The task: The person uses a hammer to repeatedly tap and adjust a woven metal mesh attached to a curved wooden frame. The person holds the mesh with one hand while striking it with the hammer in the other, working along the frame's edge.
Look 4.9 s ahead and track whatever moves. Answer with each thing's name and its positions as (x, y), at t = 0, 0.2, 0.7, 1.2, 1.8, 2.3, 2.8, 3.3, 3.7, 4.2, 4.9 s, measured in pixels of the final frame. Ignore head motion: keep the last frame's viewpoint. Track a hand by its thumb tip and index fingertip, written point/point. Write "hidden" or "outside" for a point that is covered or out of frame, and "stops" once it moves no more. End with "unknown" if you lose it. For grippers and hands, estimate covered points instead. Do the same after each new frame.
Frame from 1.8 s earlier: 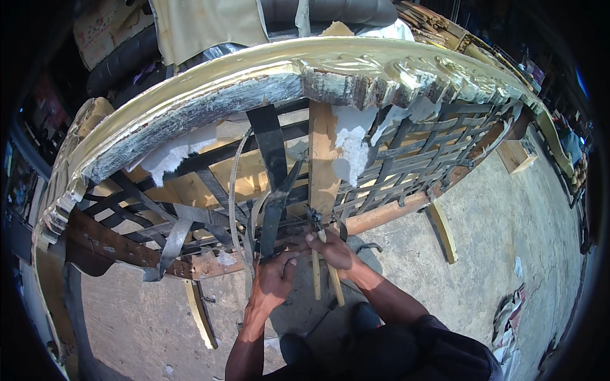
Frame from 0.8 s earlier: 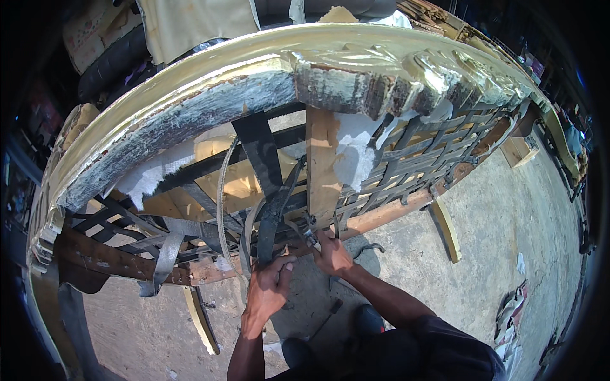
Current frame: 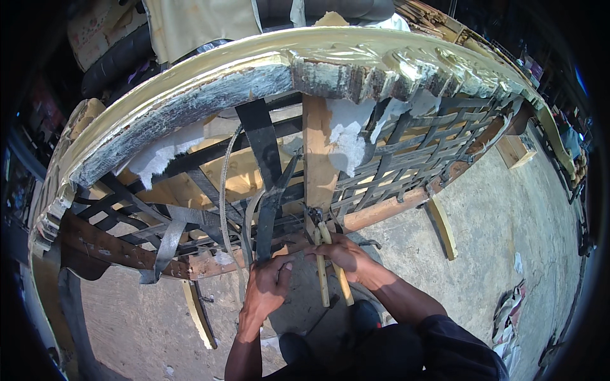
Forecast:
yellow-handled pincers: (326, 254) (329, 255) (332, 253) (347, 242) (320, 258) (335, 246) (351, 276) (276, 242) (258, 234) (278, 254) (390, 288)
black webbing strap: (267, 222) (268, 225) (276, 219) (297, 226) (297, 226) (297, 226) (289, 202) (278, 190) (279, 198) (286, 196) (308, 209)
left hand: (288, 265)/(291, 259) (291, 266)/(293, 259) (305, 259)/(309, 252) (303, 266)/(304, 259) (300, 279)/(300, 270) (291, 277)/(292, 268) (302, 249)/(303, 222) (246, 233)/(261, 212) (239, 243)/(247, 231) (239, 242)/(254, 223) (292, 252)/(290, 222)
right hand: (315, 248)/(308, 244) (311, 245)/(307, 239) (315, 244)/(325, 232) (337, 242)/(335, 227) (307, 243)/(309, 231) (336, 254)/(319, 238) (342, 274)/(335, 256) (277, 229)/(276, 215) (274, 213)/(270, 211) (281, 220)/(275, 227) (379, 292)/(381, 284)

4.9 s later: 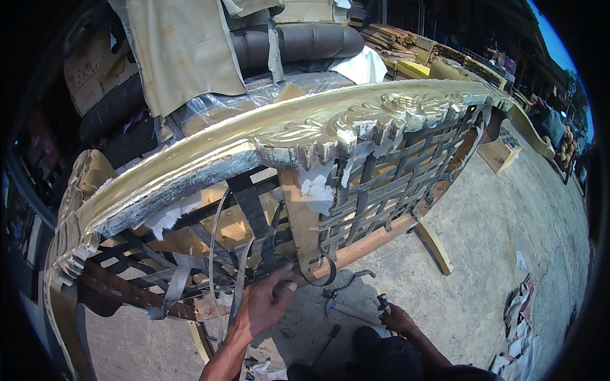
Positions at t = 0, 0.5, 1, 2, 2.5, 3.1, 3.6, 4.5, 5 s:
yellow-handled pincers: (390, 312) (371, 328) (390, 318) (379, 329) (380, 328) (387, 322) (393, 315) stops
large white fabric scrap: (317, 189) (317, 189) (317, 189) (317, 189) (317, 189) (367, 163) (192, 346) hidden hidden
narrow white fabric scrap: (166, 218) (166, 218) (166, 218) (166, 218) (166, 218) (166, 218) (166, 218) (166, 218) (158, 200)
black webbing strap: (301, 248) (321, 255) stops
left hand: (285, 289)/(281, 263) (301, 165)/(295, 173) (398, 191)/(361, 169) (391, 128)/(399, 137) (261, 305)/(244, 315) outside/(305, 367) outside/(285, 371) outside/(296, 371) outside/(299, 377)
right hand: (379, 318)/(380, 310) (362, 335)/(359, 328) (383, 325)/(384, 317) (369, 335)/(370, 328) (371, 335)/(372, 325) (399, 120)/(392, 114) (252, 288)/(236, 271) (232, 315)/(220, 291) (151, 213)/(155, 210)

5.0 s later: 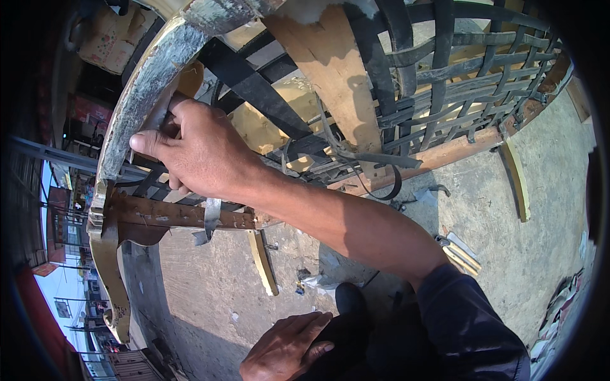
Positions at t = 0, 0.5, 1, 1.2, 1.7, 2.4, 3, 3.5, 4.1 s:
narrow white fabric scrap: (155, 124) (457, 154) (425, 197) stops
left hand: (333, 344)/(329, 314) (331, 348)/(329, 316) (325, 309)/(319, 280) (324, 313)/(318, 286) (325, 312)/(317, 285) (320, 310)/(313, 285) (315, 310)/(313, 285) (356, 299)/(363, 283) (392, 168)/(395, 154)
right hand: (137, 144)/(153, 136) (441, 164)/(429, 163) (403, 268)/(402, 251) (391, 250)/(386, 230) (432, 258)/(434, 242) (408, 270)/(407, 257) (431, 253)/(436, 237) (455, 266)/(463, 248) (448, 268)/(454, 256)

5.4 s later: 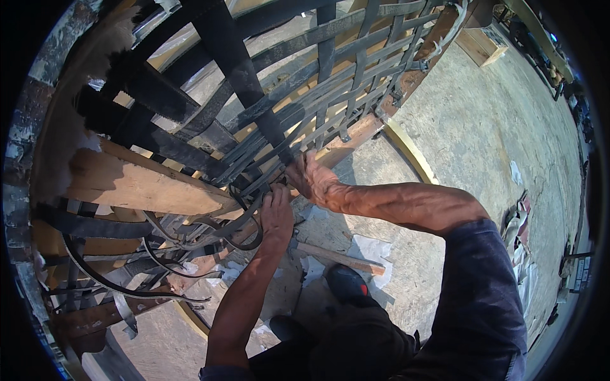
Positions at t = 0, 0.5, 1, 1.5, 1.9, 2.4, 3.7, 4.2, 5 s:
yellow-handled pincers: (303, 178) (311, 180) (314, 188) (310, 181) (299, 230) (290, 220) (289, 226) (285, 218) (310, 212)
left hand: (284, 205)/(280, 190) (330, 218)/(333, 216) (330, 207)/(332, 208) (282, 198)/(262, 185) (275, 195)/(266, 185) (270, 205)/(270, 197) (283, 215)/(286, 224) (301, 231)/(283, 216) (275, 217)/(277, 199)
right hand: (309, 185)/(293, 173) (329, 183)/(326, 176) (329, 198)/(321, 178) (328, 188)/(325, 173) (296, 241)/(281, 234) (285, 238)/(259, 222) (277, 228)/(282, 231) (271, 235)/(281, 223) (293, 206)/(293, 214)

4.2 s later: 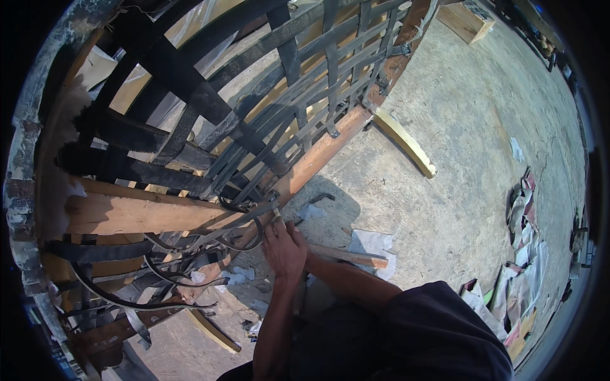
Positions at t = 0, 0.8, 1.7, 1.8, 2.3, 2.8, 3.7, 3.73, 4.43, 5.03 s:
yellow-handled pincers: (280, 221) (301, 214) (297, 186) (298, 186) (299, 214) (297, 213) (306, 216) (308, 215) (300, 226) (297, 221)
left hand: (297, 232)/(278, 219) (272, 220)/(271, 202) (282, 217)/(276, 201) (282, 218)/(276, 202) (273, 226)/(272, 205) (278, 225)/(275, 205) (284, 225)/(281, 209) (284, 225)/(281, 209) (270, 232)/(270, 213) (275, 235)/(274, 215)
right hand: (270, 238)/(278, 225) (286, 209)/(288, 216) (281, 191)/(287, 200) (286, 195)/(291, 200) (306, 224)/(312, 222) (296, 223)/(299, 208) (305, 222)/(306, 213) (306, 222)/(307, 212) (290, 217)/(288, 217) (301, 229)/(301, 221)

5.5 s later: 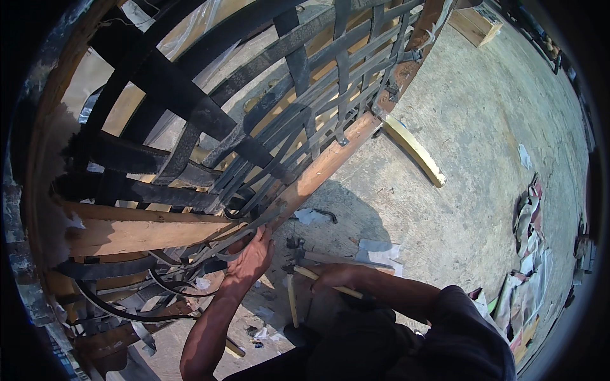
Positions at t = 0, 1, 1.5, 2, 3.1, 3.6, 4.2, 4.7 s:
yellow-handled pincers: (305, 281) (301, 233) (313, 233) (316, 187) (321, 213) (317, 204) (315, 210) (321, 201)
left hand: (272, 245)/(269, 224) (268, 229)/(254, 199) (266, 222)/(254, 194) (269, 219)/(258, 193) (267, 222)/(259, 200) (268, 221)/(266, 198) stops
right hand: (314, 292)/(301, 281) (288, 220)/(284, 229) (303, 233)/(305, 224) (308, 198)/(301, 183) (323, 221)/(317, 206) (302, 214)/(290, 201) (316, 217)/(314, 211) (305, 213)/(301, 201)

